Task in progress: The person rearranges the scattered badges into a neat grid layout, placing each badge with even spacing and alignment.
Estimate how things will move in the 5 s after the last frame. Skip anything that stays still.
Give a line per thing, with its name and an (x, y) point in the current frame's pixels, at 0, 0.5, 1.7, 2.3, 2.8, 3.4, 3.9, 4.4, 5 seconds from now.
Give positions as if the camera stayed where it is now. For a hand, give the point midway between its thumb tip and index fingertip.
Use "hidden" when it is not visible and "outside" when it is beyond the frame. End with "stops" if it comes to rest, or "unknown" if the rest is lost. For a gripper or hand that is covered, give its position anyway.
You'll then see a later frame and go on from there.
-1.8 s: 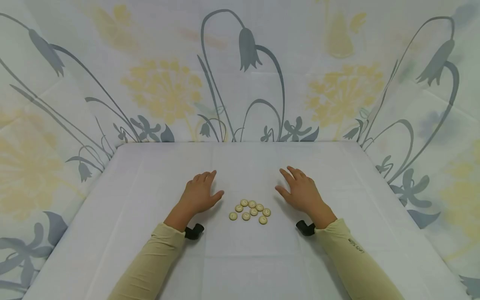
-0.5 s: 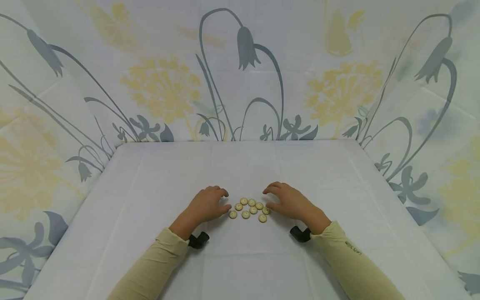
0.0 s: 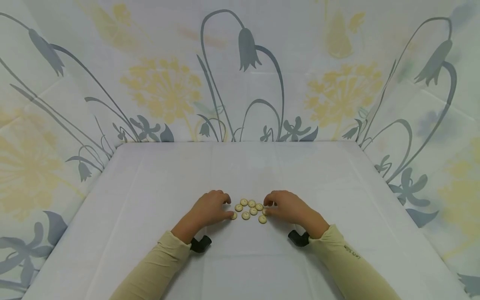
round cream badge: (265, 212) (265, 212) (266, 211) (264, 203) (263, 196) (262, 185) (261, 179) (262, 175) (260, 172)
right hand: (267, 209) (267, 211) (268, 211) (266, 203) (265, 196) (264, 186) (263, 179) (264, 173) (261, 171)

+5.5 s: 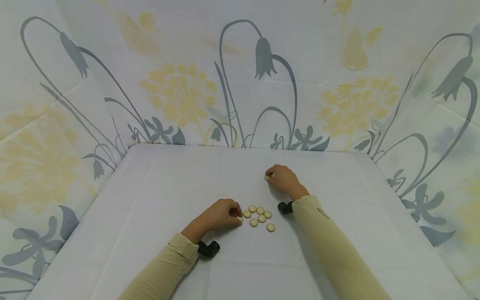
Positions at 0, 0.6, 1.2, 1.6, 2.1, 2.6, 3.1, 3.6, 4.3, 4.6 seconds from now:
right hand: (268, 176) (268, 176) (270, 176) (272, 178) (269, 181) (269, 192) (270, 203) (269, 212) stops

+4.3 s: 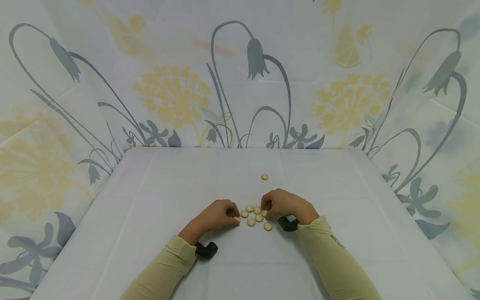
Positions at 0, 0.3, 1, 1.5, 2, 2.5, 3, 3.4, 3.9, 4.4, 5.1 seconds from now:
round cream badge: (264, 213) (265, 213) (264, 209) (263, 200) (262, 194) (260, 190) (258, 185) (258, 182) (257, 179) stops
right hand: (267, 214) (268, 213) (267, 208) (264, 201) (263, 194) (262, 188) (260, 183) (260, 180) (259, 178) stops

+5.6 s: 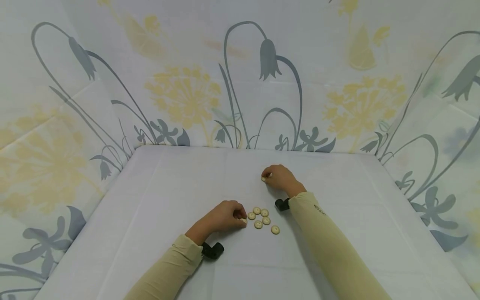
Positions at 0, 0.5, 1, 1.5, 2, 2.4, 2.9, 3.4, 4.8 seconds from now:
right hand: (265, 178) (264, 177) (266, 178) (267, 184) (266, 192) (266, 201) (265, 211) stops

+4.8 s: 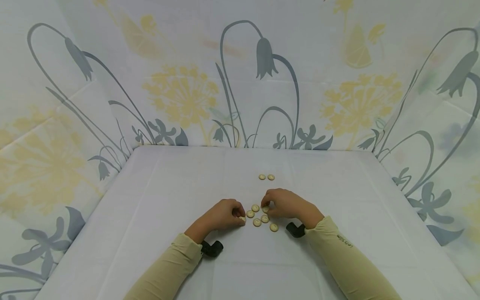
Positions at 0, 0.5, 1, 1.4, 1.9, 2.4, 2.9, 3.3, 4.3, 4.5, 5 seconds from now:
round cream badge: (265, 209) (264, 206) (262, 200) (261, 197) (260, 193) (257, 187) (256, 184) (257, 182) (253, 178) stops
right hand: (267, 210) (265, 206) (263, 201) (262, 197) (261, 193) (259, 187) (258, 183) (258, 181) (255, 177) stops

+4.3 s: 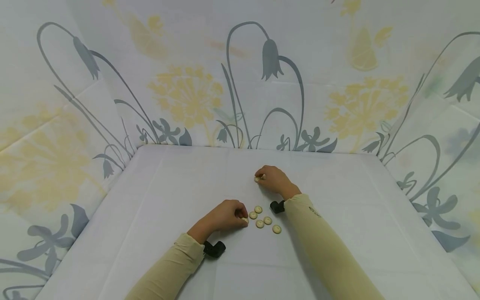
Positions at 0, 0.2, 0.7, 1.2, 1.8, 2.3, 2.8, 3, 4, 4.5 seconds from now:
right hand: (258, 178) (258, 177) (256, 177) (256, 176) (255, 176) (259, 175) (263, 178) (266, 180) (270, 193) (265, 197)

